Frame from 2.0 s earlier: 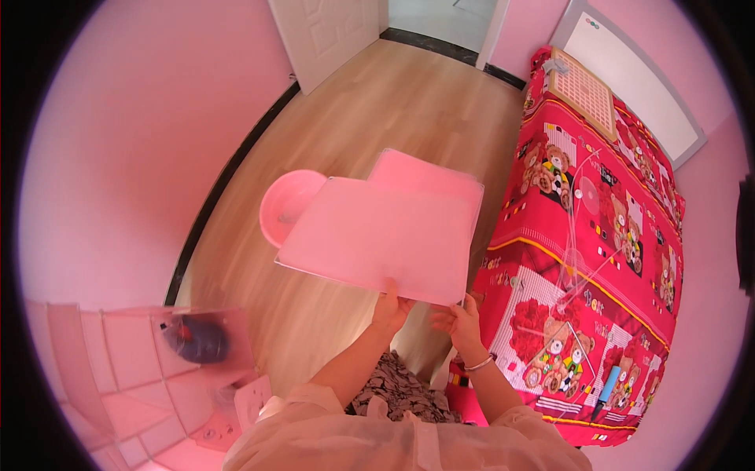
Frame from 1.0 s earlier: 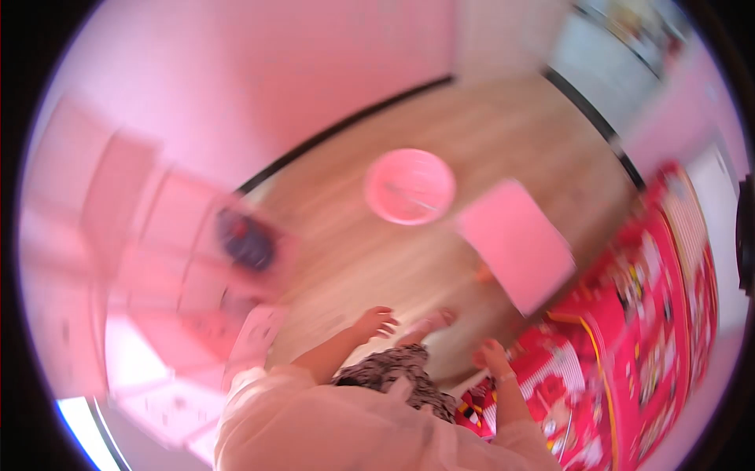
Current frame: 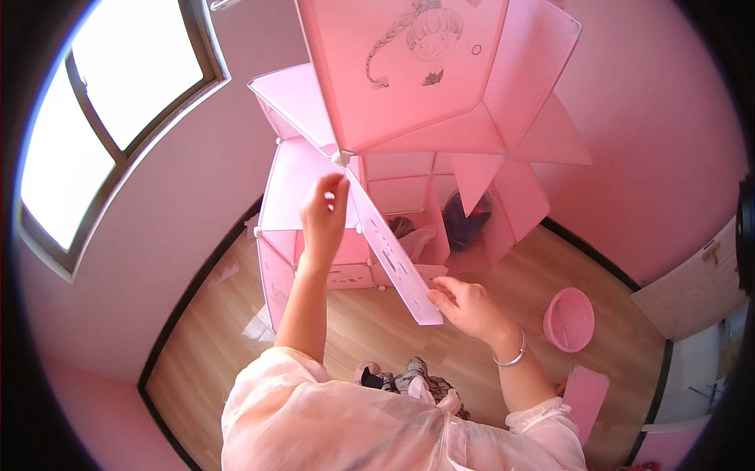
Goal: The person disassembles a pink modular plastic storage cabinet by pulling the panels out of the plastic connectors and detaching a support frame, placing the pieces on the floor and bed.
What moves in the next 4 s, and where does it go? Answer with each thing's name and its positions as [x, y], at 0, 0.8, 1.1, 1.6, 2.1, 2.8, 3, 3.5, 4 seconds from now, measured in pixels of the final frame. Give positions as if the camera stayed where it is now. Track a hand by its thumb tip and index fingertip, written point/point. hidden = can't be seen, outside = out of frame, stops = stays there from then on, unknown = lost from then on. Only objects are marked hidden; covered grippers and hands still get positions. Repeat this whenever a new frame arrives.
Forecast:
pink door panel with tiger drawing: [393, 253] [384, 254] [412, 229] [426, 207] [419, 224] stops
wire-framed pink door panel with girl drawing: [407, 53] [407, 53] [407, 53] [407, 53] [420, 47] [447, 68] [448, 75] [456, 101] [469, 101]
left hand: [346, 183]/[342, 176] [359, 122]/[347, 124] [355, 127]/[346, 129] [362, 134]/[350, 133] [362, 142]/[350, 140] [373, 125]/[362, 123] [358, 110]/[354, 111] [340, 97]/[342, 97] [396, 100]/[399, 102]
right hand: [433, 292]/[439, 285] [399, 259]/[412, 256] [451, 222]/[459, 214] [449, 177]/[454, 168] outside outside outside [548, 18]/[556, 32] [548, 36]/[538, 42]

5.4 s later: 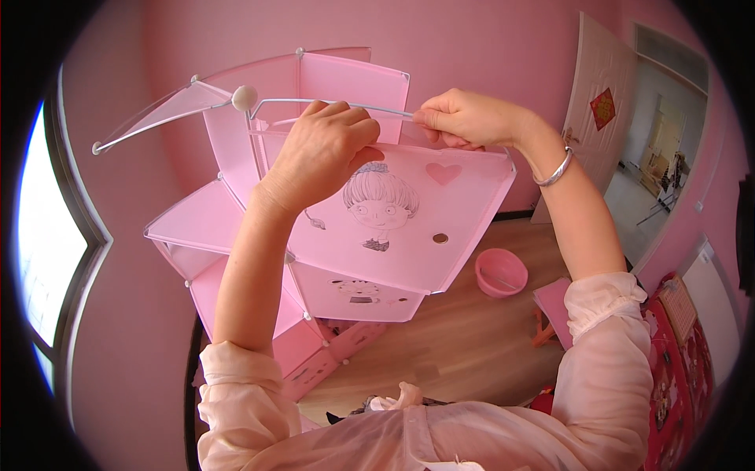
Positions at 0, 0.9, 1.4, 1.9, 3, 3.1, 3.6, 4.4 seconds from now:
wire-framed pink door panel with girl drawing: [383, 200] [365, 203] [369, 208] [375, 195] [378, 200] [378, 201] [383, 200] [380, 207]
jagged pink sheet with girl drawing: hidden [345, 273] [336, 287] [344, 284] [227, 421] [250, 450] hidden hidden
small ring door handle: [440, 238] [440, 238] [440, 238] [440, 238] [440, 238] [440, 238] [440, 238] [451, 224]
left hand: [375, 152]/[364, 142] [347, 294]/[350, 297] [330, 331]/[331, 331] [336, 335]/[337, 335] [221, 439]/[216, 435] [215, 419]/[201, 407] [431, 202]/[422, 186] [438, 210]/[431, 222]
right hand: [415, 119]/[437, 143] [429, 109]/[441, 122] [425, 107]/[436, 113] [426, 110]/[439, 114] [437, 109]/[443, 113] [439, 105]/[436, 109] [478, 153]/[468, 165] [455, 199]/[448, 208]

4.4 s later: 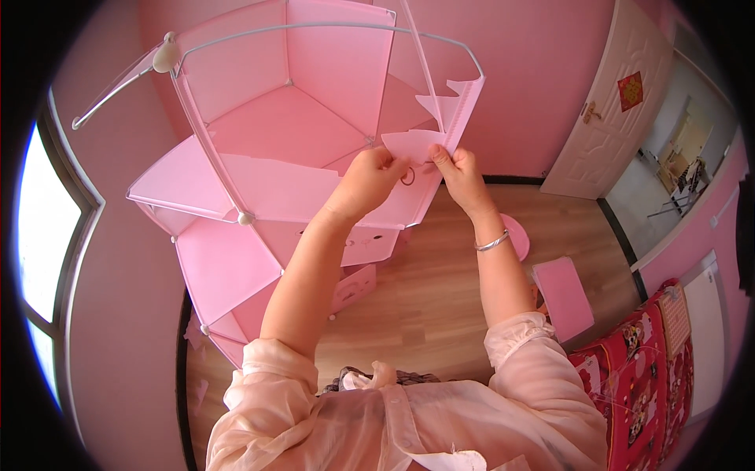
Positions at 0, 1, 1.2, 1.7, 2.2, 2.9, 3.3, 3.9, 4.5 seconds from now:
wire-framed pink door panel with girl drawing: [330, 153] [325, 163] [324, 164] [342, 170] [342, 170] [342, 170] [342, 170] [342, 170] [341, 155]
small ring door handle: [407, 175] [243, 290] [249, 294] [275, 274] [373, 263] [393, 268] [393, 266] [412, 261] hidden
thin pink plastic strip: [423, 65] [449, 56] [453, 54] [428, 89] [378, 201] [387, 195] [395, 193] [420, 225] [538, 215]
left hand: [407, 160]/[399, 174] [245, 285]/[248, 285] [250, 290]/[250, 286] [276, 275]/[279, 273] [371, 268]/[373, 270] [386, 265]/[392, 273] [384, 265]/[389, 272] [386, 279]/[388, 270] [382, 203]/[374, 189]
right hand: [432, 147]/[426, 160] [451, 134]/[446, 146] [453, 131]/[448, 140] [455, 165]/[456, 166] [385, 263]/[381, 261] [402, 267]/[398, 268] [400, 266]/[398, 270] [418, 259]/[413, 261] [543, 230]/[545, 226]

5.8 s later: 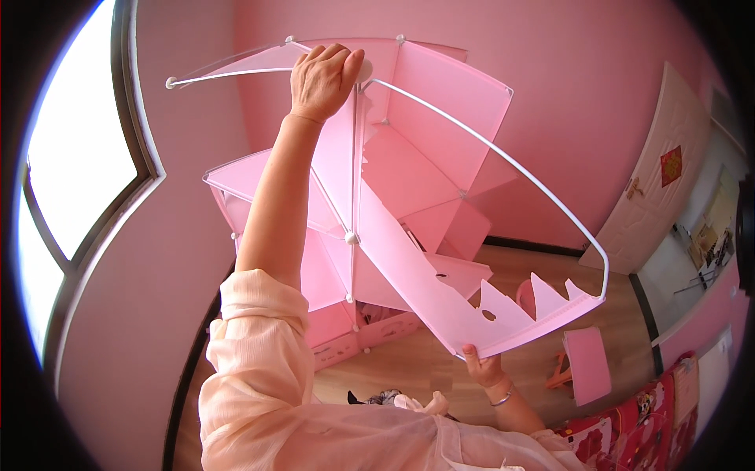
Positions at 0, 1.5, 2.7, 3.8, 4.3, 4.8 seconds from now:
wire-framed pink door panel with girl drawing: [472, 253] [438, 178] [419, 157] [426, 162] [430, 161] [437, 167]
triangular pink panel with wire frame: [257, 62] [264, 64] [247, 65] [254, 65] [256, 97] [250, 102]
left hand: [360, 54]/[354, 60] [371, 73]/[368, 70] [360, 83]/[346, 78] [353, 95]/[325, 95] [313, 183]/[305, 181] [300, 190]/[292, 185]
right hand: [464, 345]/[466, 331] [363, 57]/[400, 49] [369, 47]/[378, 69] [387, 59]/[389, 77] [367, 48]/[374, 62] [358, 53]/[381, 60]

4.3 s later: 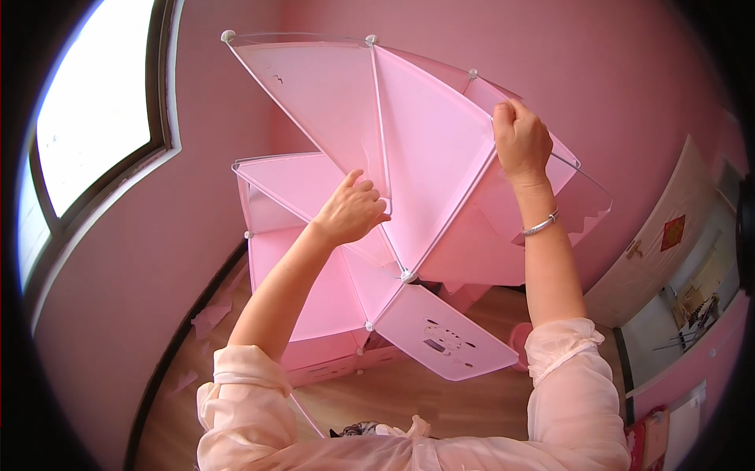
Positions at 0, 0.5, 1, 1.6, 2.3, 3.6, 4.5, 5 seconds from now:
wire-framed pink door panel with girl drawing: [507, 224] [512, 231] [530, 260] stops
triangular pink panel with wire frame: [334, 100] [323, 103] [325, 157] [360, 162] [319, 369] [253, 400] [225, 416] [216, 404]
left hand: [384, 219]/[374, 214] [364, 221]/[356, 214] [398, 221]/[394, 216] [328, 286]/[328, 279] [232, 383]/[247, 382] [211, 431]/[229, 422] [210, 434]/[220, 446] [231, 442]/[241, 437]
right hand: [505, 104]/[498, 117] [501, 108]/[511, 121] [390, 163]/[381, 185] [427, 254]/[414, 251] [436, 419]/[428, 422] outside outside outside

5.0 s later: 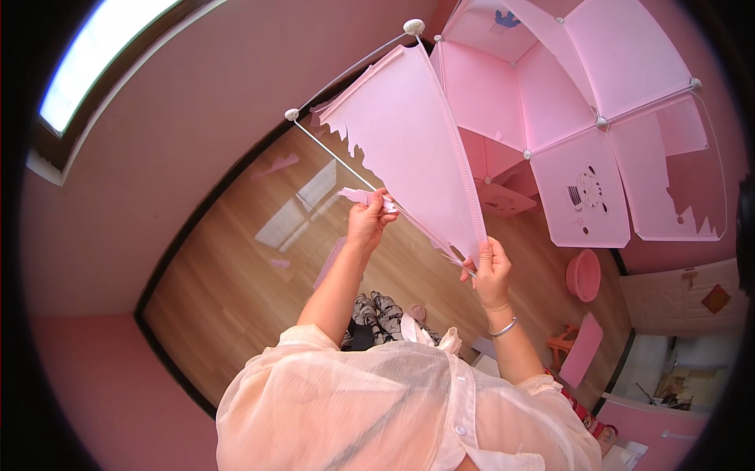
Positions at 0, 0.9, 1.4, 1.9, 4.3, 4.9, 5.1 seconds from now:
triangular pink panel with wire frame: [401, 135] [409, 124] [392, 140] [420, 139] [360, 176] [360, 236] [366, 240]
left hand: [377, 191]/[388, 191] [432, 218]/[436, 228] [424, 224]/[428, 222] [430, 230]/[435, 234] [442, 250]/[432, 255] [430, 240]/[411, 246] [425, 226]/[420, 232]
right hand: [485, 242]/[474, 240] [472, 242]/[465, 239] [465, 242]/[460, 237] [484, 234]/[471, 234] [451, 243]/[445, 245] [463, 232]/[432, 241] [435, 250]/[435, 228]

